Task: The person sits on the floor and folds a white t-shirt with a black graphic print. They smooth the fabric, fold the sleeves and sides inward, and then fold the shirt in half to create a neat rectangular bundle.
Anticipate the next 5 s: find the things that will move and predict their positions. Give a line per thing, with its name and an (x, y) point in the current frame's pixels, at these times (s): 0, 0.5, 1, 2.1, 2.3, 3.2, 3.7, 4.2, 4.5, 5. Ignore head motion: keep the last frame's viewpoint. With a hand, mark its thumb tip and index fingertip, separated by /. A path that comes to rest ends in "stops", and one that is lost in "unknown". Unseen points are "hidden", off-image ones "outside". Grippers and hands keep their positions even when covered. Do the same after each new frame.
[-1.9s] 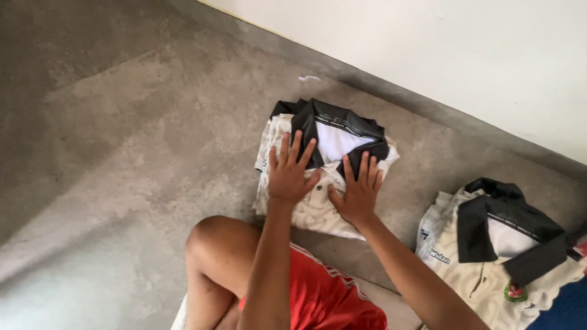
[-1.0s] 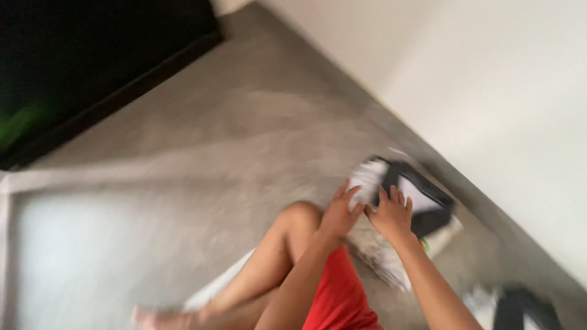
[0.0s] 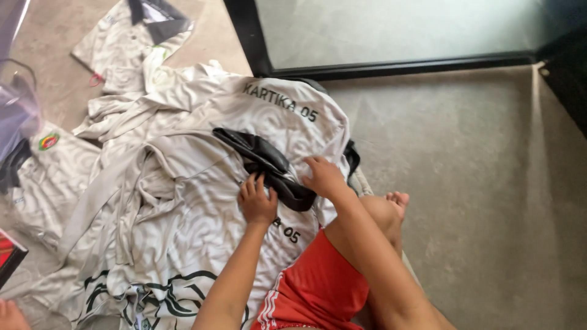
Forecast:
white long-sleeved shirt with black collar and graphic print: (248, 110) (248, 110) (254, 109) (258, 140) (258, 143) (259, 140) (269, 164) (279, 154) (402, 179) (441, 213)
left hand: (272, 190)/(263, 174) (272, 186)/(263, 171) (288, 166)/(275, 155) (287, 201)/(288, 203) (288, 203)/(287, 207) (285, 167)/(286, 164) (318, 202)/(321, 198) (300, 228)/(288, 213) (405, 229)/(422, 249) (455, 261)/(431, 250)
right hand: (304, 178)/(303, 161) (322, 156)/(339, 132) (326, 158)/(331, 154) (306, 165)/(309, 161) (300, 166)/(317, 150) (295, 188)/(293, 191) (312, 154)/(322, 141) (330, 151)/(330, 159) (443, 219)/(444, 208) (505, 233)/(497, 230)

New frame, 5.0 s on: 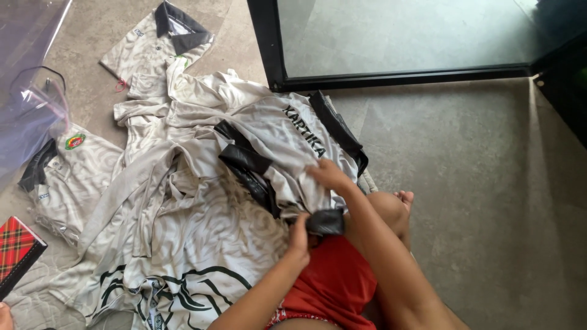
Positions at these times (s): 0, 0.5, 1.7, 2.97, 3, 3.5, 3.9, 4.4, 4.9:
white long-sleeved shirt with black collar and graphic print: (298, 192) (231, 204) (312, 192) (305, 184) (306, 183) (306, 181) (303, 186) (306, 185) (301, 190)
left hand: (311, 210)/(308, 219) (233, 214)/(232, 222) (306, 220)/(288, 199) (297, 203)/(278, 182) (297, 206)/(278, 190) (334, 204)/(318, 215) (291, 189)/(290, 192) (292, 196)/(266, 176) (313, 210)/(302, 214)
right hand: (306, 171)/(308, 172) (281, 160)/(280, 159) (371, 146)/(365, 146) (331, 232)/(337, 229) (330, 233)/(338, 232) (349, 211)/(346, 192) (354, 196)/(355, 195) (333, 213)/(329, 206) (339, 200)/(340, 190)

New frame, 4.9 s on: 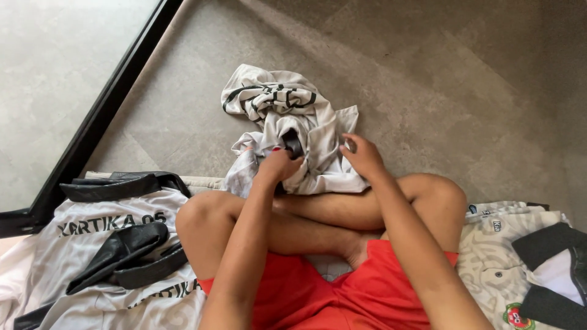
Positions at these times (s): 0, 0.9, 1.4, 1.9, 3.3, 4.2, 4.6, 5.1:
white long-sleeved shirt with black collar and graphic print: (292, 133) (316, 145) (313, 154) (315, 149) (352, 137) (326, 139) (320, 134) (324, 120)
left hand: (305, 160)/(292, 162) (298, 151)/(295, 151) (320, 157)/(304, 162) (311, 155)/(306, 155) (313, 146)/(305, 145) (308, 146)/(294, 162) (317, 135)/(280, 112) (294, 134)/(284, 134)
right hand: (340, 148)/(342, 134) (379, 129)/(370, 132) (334, 172)/(335, 170) (337, 150)/(347, 147) (411, 122)/(413, 118) (327, 149)/(324, 123) (324, 100)/(328, 92) (364, 128)/(380, 97)

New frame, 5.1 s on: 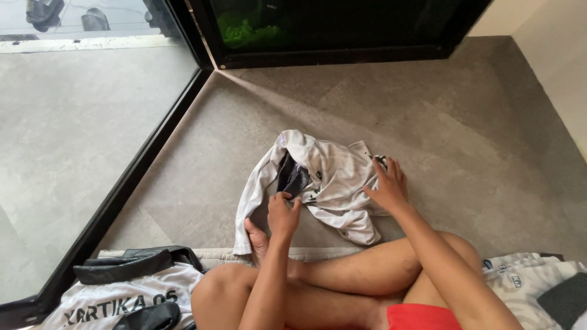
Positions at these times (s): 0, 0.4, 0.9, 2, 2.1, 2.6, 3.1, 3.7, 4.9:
white long-sleeved shirt with black collar and graphic print: (326, 183) (322, 187) (310, 203) (334, 168) (330, 168) (333, 168) (332, 173) (331, 185) (338, 204)
left hand: (299, 199)/(289, 199) (316, 214)/(308, 212) (269, 201)/(263, 201) (269, 180)/(250, 174) (283, 188)/(261, 178) (290, 198)/(282, 216) (295, 198)/(288, 200) (298, 217)/(277, 211) (315, 208)/(296, 204)
right hand: (364, 189)/(374, 160) (350, 221)/(352, 202) (360, 190)/(362, 183) (465, 161)/(477, 156) (446, 164)/(468, 161) (331, 220)/(331, 218) (342, 220)/(338, 221) (357, 232)/(357, 217) (407, 227)/(415, 217)

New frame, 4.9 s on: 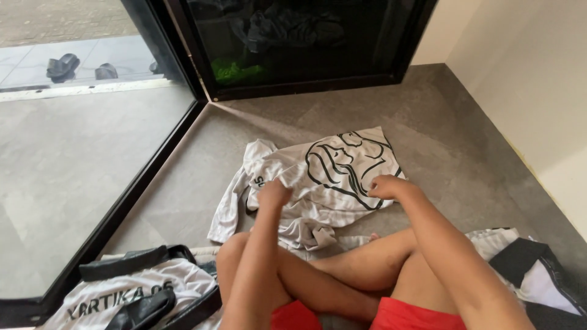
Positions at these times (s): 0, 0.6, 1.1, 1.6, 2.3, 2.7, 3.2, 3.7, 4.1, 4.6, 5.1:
left hand: (293, 188)/(278, 188) (277, 197)/(264, 201) (272, 191)/(247, 182) (251, 193)/(237, 188) (264, 189)/(248, 185) (263, 199)/(245, 197) (263, 199)/(252, 193) (286, 186)/(273, 183) (290, 189)/(284, 189) (302, 199)/(296, 205) (283, 174)/(270, 167)
right hand: (367, 194)/(375, 189) (376, 196)/(387, 183) (361, 207)/(353, 191) (367, 213)/(360, 199) (380, 199)/(375, 196) (389, 200)/(389, 200) (381, 203)/(381, 205) (308, 159)/(311, 156) (251, 149)/(257, 134) (259, 175)/(272, 173) (286, 138)/(293, 126)

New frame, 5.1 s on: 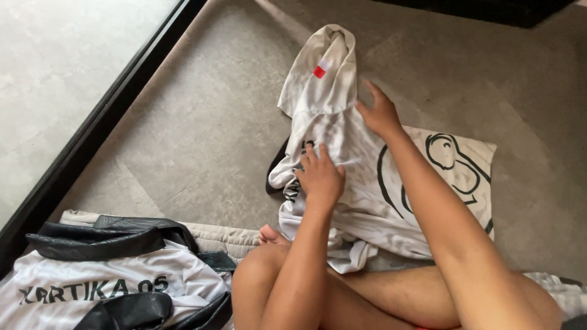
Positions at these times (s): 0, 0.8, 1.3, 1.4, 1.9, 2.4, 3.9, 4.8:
white long-sleeved shirt with black collar and graphic print: (371, 179) (379, 175) (376, 125) (378, 122) (397, 122) (392, 143) (400, 139) (387, 153)
left hand: (342, 167)/(321, 146) (344, 168)/(339, 142) (351, 108)/(343, 84) (351, 103)/(343, 79) (334, 159)/(330, 140) (309, 178)/(297, 181) (351, 209)/(348, 193) (279, 168)/(273, 174)
right hand: (356, 102)/(369, 81) (445, 172)/(459, 157) (437, 106)/(451, 90) (436, 103)/(448, 90) (371, 218)/(372, 186) (362, 290)/(356, 278) (517, 175)/(515, 176) (403, 231)/(394, 218)

